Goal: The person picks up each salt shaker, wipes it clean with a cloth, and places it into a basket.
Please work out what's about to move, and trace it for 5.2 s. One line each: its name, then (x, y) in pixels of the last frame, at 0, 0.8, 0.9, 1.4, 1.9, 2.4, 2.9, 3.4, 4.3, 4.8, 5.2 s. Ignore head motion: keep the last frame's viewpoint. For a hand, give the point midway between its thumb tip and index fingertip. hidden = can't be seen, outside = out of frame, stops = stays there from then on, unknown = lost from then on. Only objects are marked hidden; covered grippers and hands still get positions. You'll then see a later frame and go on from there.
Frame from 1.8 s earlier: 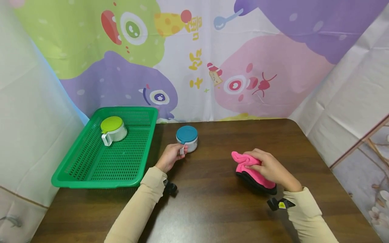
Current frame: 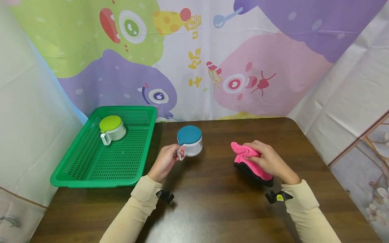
white salt shaker with blue lid: (190, 140) (199, 144) (199, 145) (203, 146) (204, 147) (202, 147) (201, 146) (201, 144) stops
pink and black cloth: (251, 163) (241, 158) (240, 157) (232, 157) (228, 159) (224, 161) (219, 164) (215, 165) (213, 168) stops
left hand: (181, 147) (186, 151) (186, 151) (190, 153) (190, 154) (189, 153) stops
right hand: (240, 152) (232, 147) (231, 146) (225, 146) (220, 149) (217, 150) (211, 153) (207, 156) (203, 161) (203, 165) (203, 161)

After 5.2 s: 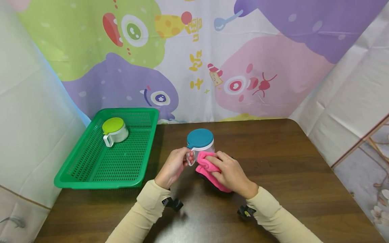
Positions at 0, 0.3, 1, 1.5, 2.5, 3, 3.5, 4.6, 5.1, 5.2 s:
white salt shaker with blue lid: (201, 144) (200, 144) (200, 145) (200, 145) (198, 144) (198, 145) (198, 148) (202, 154) stops
pink and black cloth: (213, 170) (211, 168) (211, 172) (213, 173) (210, 168) (210, 168) (213, 167) (226, 161) stops
right hand: (204, 162) (205, 159) (201, 164) (202, 168) (206, 158) (206, 157) (210, 153) (220, 147) stops

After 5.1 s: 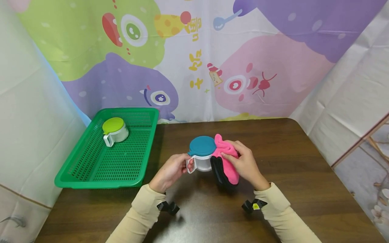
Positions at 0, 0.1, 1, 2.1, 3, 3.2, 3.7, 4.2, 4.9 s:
white salt shaker with blue lid: (202, 153) (202, 153) (200, 149) (198, 151) (203, 158) (204, 159) (205, 162) stops
pink and black cloth: (225, 160) (224, 160) (214, 168) (217, 166) (227, 163) (227, 163) stops
left hand: (189, 158) (189, 158) (189, 157) (188, 159) (189, 164) stops
right hand: (219, 147) (219, 148) (208, 157) (212, 152) (220, 147) (221, 148) stops

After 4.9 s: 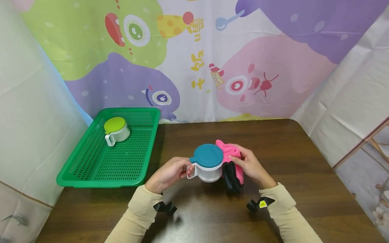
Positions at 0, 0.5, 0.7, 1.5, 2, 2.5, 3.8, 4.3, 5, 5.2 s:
white salt shaker with blue lid: (208, 162) (209, 166) (210, 169) (215, 174) (218, 176) (218, 180) (213, 172) (211, 167) (207, 162) (206, 160)
pink and black cloth: (232, 165) (233, 164) (233, 164) (228, 156) (219, 152) (213, 155) (222, 152) (224, 151) (228, 153) (229, 154)
left hand: (189, 165) (189, 169) (189, 170) (192, 171) (194, 171) (194, 172) (190, 166) (188, 163) (186, 161) (185, 160)
right hand: (224, 150) (224, 150) (223, 151) (220, 149) (210, 150) (206, 155) (214, 145) (217, 142) (219, 141) (220, 140)

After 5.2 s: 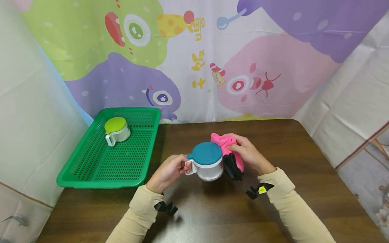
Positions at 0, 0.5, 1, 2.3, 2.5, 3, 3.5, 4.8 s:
pink and black cloth: (230, 155) (230, 157) (230, 157) (227, 160) (228, 160) (231, 162) (231, 161) (231, 156)

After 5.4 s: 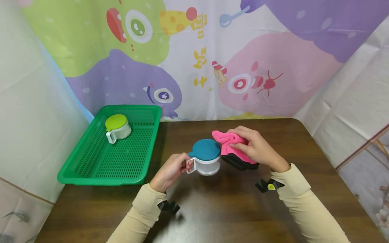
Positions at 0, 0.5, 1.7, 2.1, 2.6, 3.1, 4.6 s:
white salt shaker with blue lid: (206, 157) (206, 158) (206, 162) (205, 163) (205, 164) (205, 166) (211, 169)
pink and black cloth: (234, 150) (228, 155) (222, 161) (218, 161) (216, 163) (216, 163) (229, 156)
left hand: (189, 159) (190, 160) (191, 162) (192, 163) (192, 164) (193, 165) (194, 167)
right hand: (225, 140) (218, 147) (210, 156) (206, 156) (202, 156) (202, 154) (212, 146)

